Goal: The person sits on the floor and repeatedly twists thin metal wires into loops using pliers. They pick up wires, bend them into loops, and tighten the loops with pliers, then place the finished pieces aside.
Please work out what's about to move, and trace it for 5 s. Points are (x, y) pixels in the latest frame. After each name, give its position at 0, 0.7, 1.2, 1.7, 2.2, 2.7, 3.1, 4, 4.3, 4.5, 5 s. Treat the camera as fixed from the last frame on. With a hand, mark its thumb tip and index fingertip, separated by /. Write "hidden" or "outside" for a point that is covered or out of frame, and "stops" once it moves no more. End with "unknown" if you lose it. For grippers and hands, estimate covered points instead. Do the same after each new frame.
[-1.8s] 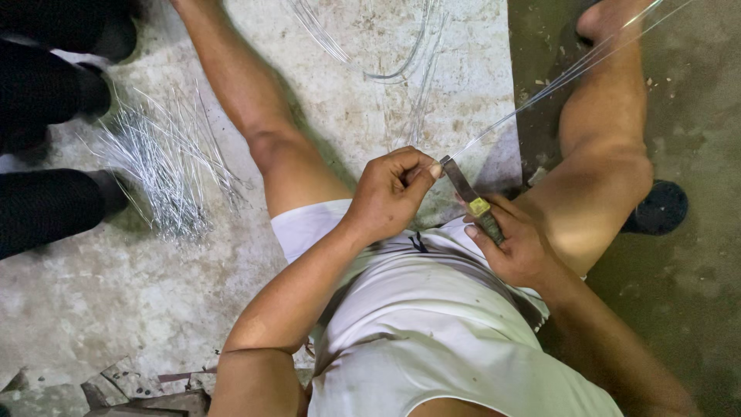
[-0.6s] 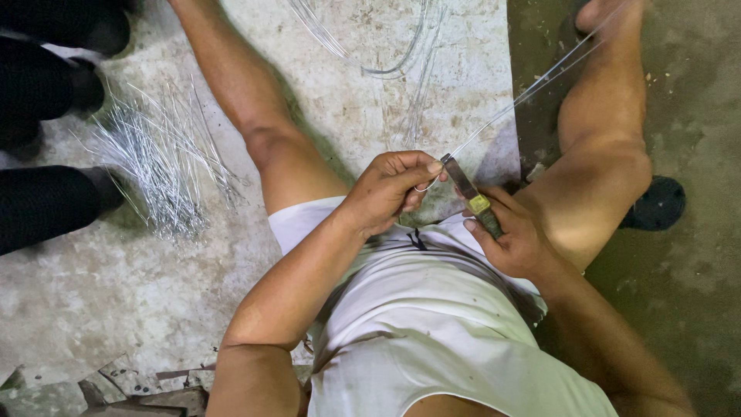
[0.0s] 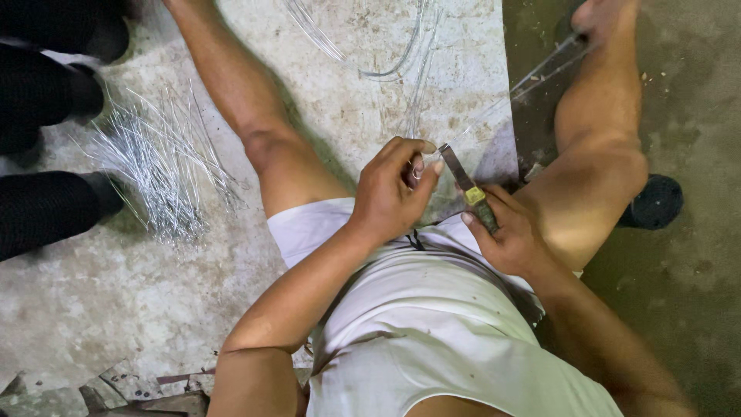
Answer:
twisted looped wire piece: (515, 93) (513, 87) (506, 81) (514, 84) (506, 79) (507, 83) (513, 90) (512, 93) (512, 95) (511, 92) (510, 89)
left hand: (432, 170)/(427, 153) (413, 173)/(420, 141) (412, 173)/(420, 141) (418, 167)/(424, 152) (424, 162)/(421, 163) (429, 161)/(431, 159) (431, 161)/(439, 170) (428, 162)/(438, 174) (430, 166)/(438, 179) stops
right hand: (467, 216)/(468, 204) (459, 219)/(457, 210) (457, 219)/(453, 205) (464, 216)/(459, 196) (463, 219)/(455, 202) (463, 218)/(458, 200) (464, 217)/(460, 201) (462, 222)/(459, 212) (465, 222)/(459, 206) (464, 226)/(461, 216) (464, 224)/(460, 213)

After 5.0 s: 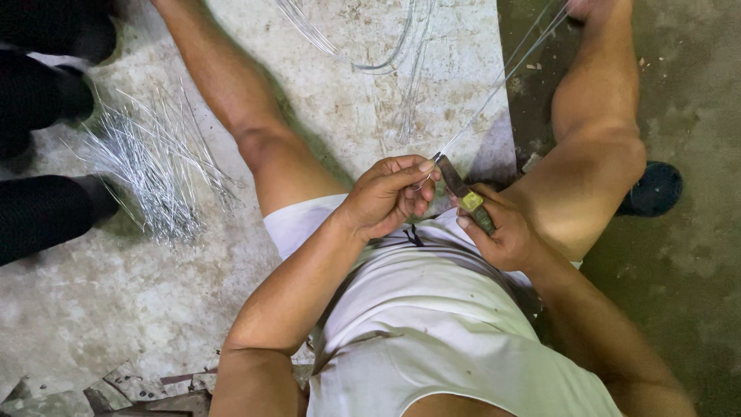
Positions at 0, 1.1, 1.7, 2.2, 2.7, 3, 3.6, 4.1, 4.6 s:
pliers with yellow-green handles: (471, 202) (652, 179) (654, 203) stops
twisted looped wire piece: (504, 82) (503, 102) (437, 84) (390, 97) (217, 112) (164, 161) hidden hidden hidden
long thin wire strand: hidden hidden hidden hidden hidden hidden hidden (410, 24) (502, 70)
left hand: (422, 165)/(432, 178) (448, 191)/(453, 189) (431, 170)/(439, 161) (405, 185)/(414, 178) (242, 175)/(243, 170) (189, 201)/(165, 200) (387, 96)/(386, 86) (392, 71)/(390, 70) (424, 151)/(423, 132)
right hand: (461, 220)/(457, 209) (632, 181)/(669, 190) (481, 173)/(479, 163) (414, 194)/(415, 197) (403, 157)/(405, 154) (417, 159)/(422, 155) (413, 186)/(412, 172) (413, 146)/(414, 136) (478, 90)/(482, 72)

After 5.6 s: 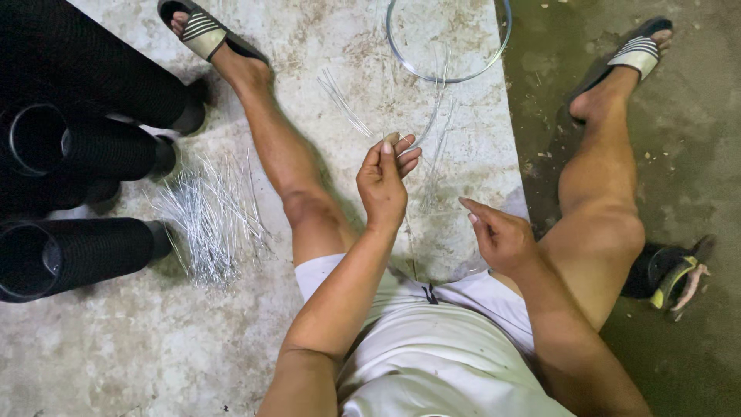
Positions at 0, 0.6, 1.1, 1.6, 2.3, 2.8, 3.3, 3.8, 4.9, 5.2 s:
long thin wire strand: (423, 164) (417, 158) (428, 156) (456, 164) (417, 199) (414, 207) (404, 199) (410, 230) (385, 186) (398, 172)
left hand: (386, 146)/(398, 136) (376, 136)/(385, 124) (409, 149)/(420, 141) (450, 169)/(455, 161) (404, 146)/(419, 141) (403, 147)/(418, 144) (352, 123)/(366, 114) (266, 228)/(261, 225) (455, 215)/(450, 200) (456, 221)/(457, 216)
right hand: (472, 217)/(465, 199) (478, 223)/(472, 203) (452, 224)/(444, 208) (460, 168)/(459, 151) (427, 221)/(424, 208) (430, 216)/(427, 222) (441, 237)/(441, 239) (484, 263)/(489, 255) (464, 219)/(467, 219) (463, 225)/(462, 225)

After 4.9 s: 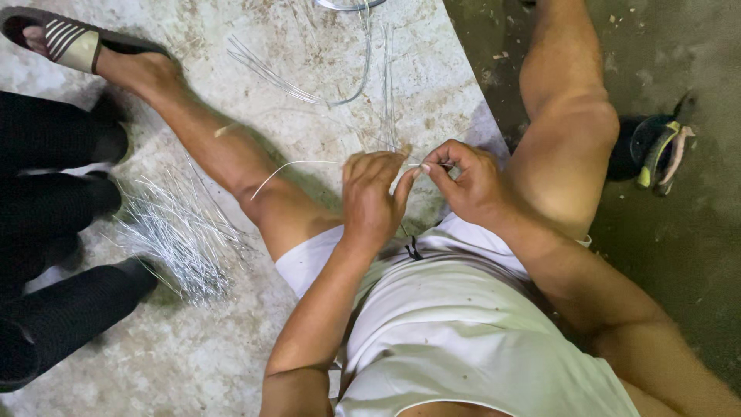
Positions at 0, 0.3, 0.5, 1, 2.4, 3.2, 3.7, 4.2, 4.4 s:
long thin wire strand: (330, 162) (342, 141) (323, 117) (327, 122) (373, 118) (305, 265) (398, 175) (311, 154) (338, 266)
left hand: (414, 171)/(403, 156) (420, 174)/(420, 168) (415, 168)/(415, 164) (418, 172)/(417, 170) (416, 257)/(413, 261) (421, 256)/(424, 254) (420, 238)/(419, 256) (442, 260)/(440, 271) (455, 281)/(456, 274)
right hand: (430, 168)/(434, 166) (430, 175)/(430, 174) (434, 174)/(425, 171) (435, 176)/(433, 178) (441, 248)/(446, 259) (443, 249)/(442, 253) (445, 241)/(445, 234) (476, 245)/(468, 259) (481, 262)/(482, 274)

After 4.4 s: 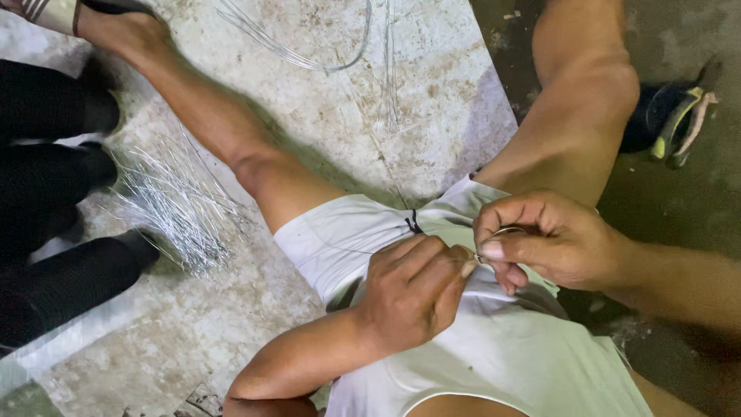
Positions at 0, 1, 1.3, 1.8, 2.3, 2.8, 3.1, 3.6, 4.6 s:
long thin wire strand: (342, 248) (377, 120) (386, 92) (468, 164) (517, 147) (459, 94) (353, 99) (358, 95) (354, 69)
short straight wire piece: hidden hidden hidden hidden hidden hidden hidden (419, 69) (404, 78)
left hand: (463, 267)/(464, 260) (447, 197)/(455, 214) (446, 193)/(419, 163) (457, 177)/(460, 163) (430, 185)/(435, 180) (395, 169)/(401, 162) (372, 153)/(383, 151) (380, 147)/(390, 141) (372, 145)/(387, 139)
right hand: (493, 247)/(492, 259) (471, 200)/(467, 193) (497, 155)/(494, 167) (507, 153)/(511, 168) (647, 61)/(668, 96) outside (424, 102)/(425, 101) (421, 116)/(424, 115) (439, 150)/(434, 149)

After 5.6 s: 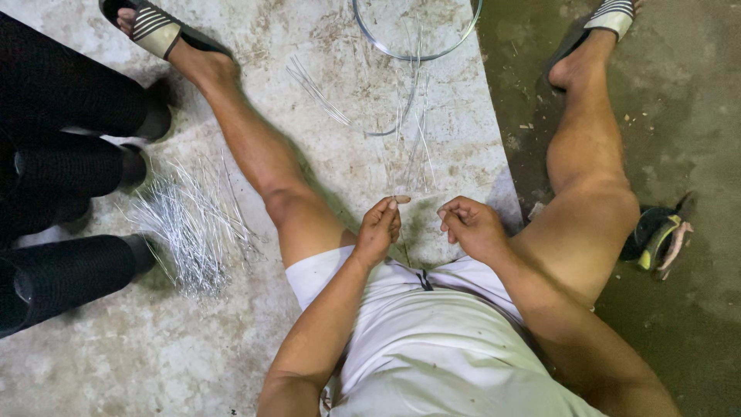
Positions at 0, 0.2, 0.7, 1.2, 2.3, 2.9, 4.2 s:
long thin wire strand: (399, 133) (408, 136) (419, 144) (425, 149) (425, 144) (446, 178) (459, 184)
short straight wire piece: (425, 151) (424, 154) (425, 149) (429, 155) (426, 159) (438, 201) (459, 184)
left hand: (393, 203)/(408, 202) (399, 207)/(412, 205) (420, 194)/(435, 191) (425, 195)/(440, 193) (423, 200)/(438, 201) (418, 238)/(428, 246) (463, 187)/(466, 183)
right hand: (443, 215)/(440, 216) (440, 215)/(437, 216) (429, 203)/(427, 202) (432, 204)/(429, 204) (434, 218)/(428, 215) (480, 133)/(467, 120) (471, 179)/(471, 182)

